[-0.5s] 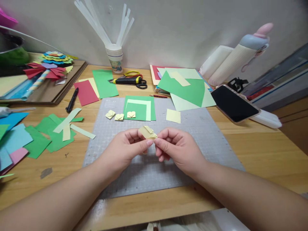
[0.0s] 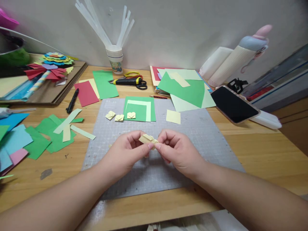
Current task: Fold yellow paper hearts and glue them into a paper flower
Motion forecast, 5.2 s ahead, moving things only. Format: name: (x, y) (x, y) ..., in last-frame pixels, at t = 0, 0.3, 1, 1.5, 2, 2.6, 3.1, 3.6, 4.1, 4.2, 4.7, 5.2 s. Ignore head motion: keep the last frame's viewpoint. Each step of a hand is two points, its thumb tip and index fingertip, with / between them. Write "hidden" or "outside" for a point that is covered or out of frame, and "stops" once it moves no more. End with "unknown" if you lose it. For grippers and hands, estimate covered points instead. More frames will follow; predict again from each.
yellow folded paper heart: (148, 140) (147, 142) (149, 144) (151, 143) (149, 147) (152, 148) (153, 149) (152, 151) (154, 143) (154, 142) (153, 141) (151, 139)
left hand: (157, 143)/(150, 149) (158, 146)/(150, 150) (156, 144)/(149, 146) (154, 140)/(148, 144) (148, 147)/(144, 150) (155, 141)/(151, 146) (157, 147)/(150, 147) (156, 146)/(148, 149) (155, 142)/(148, 142) (156, 144)/(151, 144) (157, 142)/(150, 146) (155, 140)/(144, 143)
right hand: (152, 145)/(161, 148) (152, 146)/(157, 150) (152, 149)/(160, 152) (151, 141)/(154, 147) (151, 149)/(155, 155) (152, 145)/(157, 148) (152, 148)/(156, 153) (152, 149)/(155, 152) (154, 138)/(157, 144) (154, 137)/(158, 144) (152, 136)/(155, 144) (151, 139)/(155, 149)

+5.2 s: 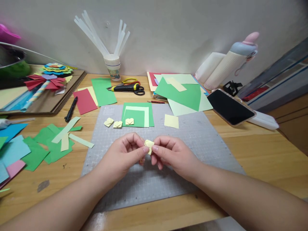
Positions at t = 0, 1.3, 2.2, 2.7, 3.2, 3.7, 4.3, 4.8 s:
yellow folded paper heart: (149, 146) (149, 147) (152, 144) (153, 144) (151, 148) (152, 148) (150, 152) (152, 155)
left hand: (154, 147)/(143, 150) (153, 148)/(143, 151) (154, 148)/(147, 151) (153, 149)/(145, 154) (152, 151)/(144, 167) (149, 149)/(143, 165) (153, 151)/(145, 158) (156, 154)/(149, 161)
right hand: (149, 147)/(154, 156) (149, 149)/(153, 157) (150, 151)/(156, 155) (149, 150)/(156, 156) (148, 153)/(154, 158) (149, 153)/(155, 158) (149, 152)/(156, 163) (147, 154)/(157, 164)

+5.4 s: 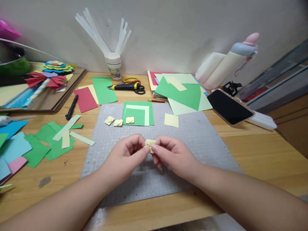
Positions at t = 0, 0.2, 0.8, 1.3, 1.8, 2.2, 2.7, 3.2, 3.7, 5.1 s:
yellow folded paper heart: (150, 145) (150, 147) (150, 154) (152, 159) (154, 156) (154, 148) (150, 144) (150, 143) (148, 145) (149, 142)
left hand: (152, 146)/(144, 154) (152, 146)/(146, 153) (152, 148)/(147, 156) (153, 151)/(148, 159) (152, 148)/(146, 157) (151, 147)/(148, 150) (151, 144)/(144, 147) (148, 141)/(143, 147) (146, 140)/(145, 137) (130, 176)/(137, 169)
right hand: (151, 147)/(156, 156) (150, 148)/(157, 158) (150, 153)/(158, 161) (151, 155)/(156, 160) (152, 152)/(156, 156) (154, 145)/(156, 153) (149, 145)/(154, 149) (149, 144)/(154, 149) (148, 144)/(149, 142) (149, 141)/(152, 143)

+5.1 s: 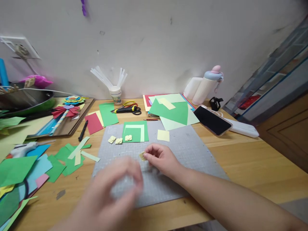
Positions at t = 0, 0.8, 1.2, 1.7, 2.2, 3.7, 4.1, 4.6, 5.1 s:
yellow folded paper heart: (143, 156) (141, 161) (142, 162) (142, 163) (142, 165) (142, 159) (142, 160) (142, 163) (143, 165)
yellow folded paper heart: (112, 139) (112, 139) (112, 139) (112, 139) (112, 139) (135, 159) (135, 163) (136, 165) (137, 166)
left hand: (128, 183)/(133, 178) (138, 158)/(138, 160) (138, 159)/(140, 162) (138, 160)/(139, 164) (140, 160)/(139, 165) (141, 158)/(138, 160) (142, 158)/(140, 161) (141, 160)/(142, 165) (142, 163)/(141, 168)
right hand: (143, 154)/(146, 156) (142, 160)/(145, 162) (142, 160)/(146, 163) (142, 162)/(145, 164) (141, 163)/(145, 164) (143, 157)/(147, 159) (144, 159)/(147, 161) (143, 160)/(145, 160) (141, 162)/(145, 163)

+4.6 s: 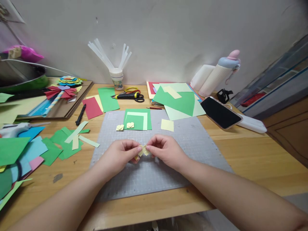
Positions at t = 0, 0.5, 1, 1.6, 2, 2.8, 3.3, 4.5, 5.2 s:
yellow folded paper heart: (145, 151) (146, 153) (121, 127) (120, 125) (130, 131) (138, 137) (139, 137) (103, 118) (128, 128)
yellow folded paper heart: (139, 153) (140, 154) (115, 130) (113, 127) (123, 132) (133, 139) (133, 140) (96, 121) (121, 130)
yellow folded paper heart: (120, 128) (120, 128) (120, 128) (120, 128) (120, 128) (120, 128) (120, 128) (120, 128) (135, 143)
yellow folded paper heart: (130, 125) (130, 125) (130, 125) (128, 128) (140, 139) (142, 140) (141, 142) (106, 123) (130, 132)
left hand: (145, 148)/(144, 153) (145, 151)/(143, 156) (121, 128)/(117, 134) (117, 126)/(117, 131) (128, 130)/(126, 136) (139, 138)/(134, 141) (140, 138)/(135, 143) (105, 121)/(104, 128) (130, 131)/(128, 137)
right hand: (146, 147)/(148, 148) (144, 150)/(148, 151) (144, 146)/(144, 144) (131, 130)/(128, 126) (139, 137)/(143, 136) (142, 139)/(146, 137) (141, 140)/(146, 140) (121, 128)/(122, 127) (135, 140)/(139, 140)

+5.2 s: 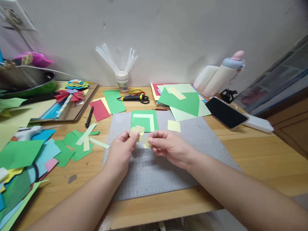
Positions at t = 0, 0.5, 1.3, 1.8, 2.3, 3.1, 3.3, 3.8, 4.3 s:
yellow folded paper heart: (139, 129) (140, 130) (147, 137) (145, 134) (147, 133) stops
yellow folded paper heart: (134, 132) (135, 133) (142, 139) (140, 136) (142, 137) (143, 138) stops
yellow folded paper heart: (141, 133) (143, 132) (152, 138) (151, 136) (153, 136) stops
left hand: (141, 132)/(139, 138) (143, 133)/(139, 137) (152, 140)/(148, 143) (148, 138)/(145, 141) (150, 138)/(147, 141) (151, 140)/(150, 143) stops
right hand: (148, 141)/(150, 141) (149, 145)/(151, 144) (151, 140)/(157, 142) (149, 144)/(153, 143) (152, 141)/(155, 142) (152, 142)/(153, 143) (151, 143)/(154, 145) (151, 139)/(157, 145) (151, 140)/(157, 146)

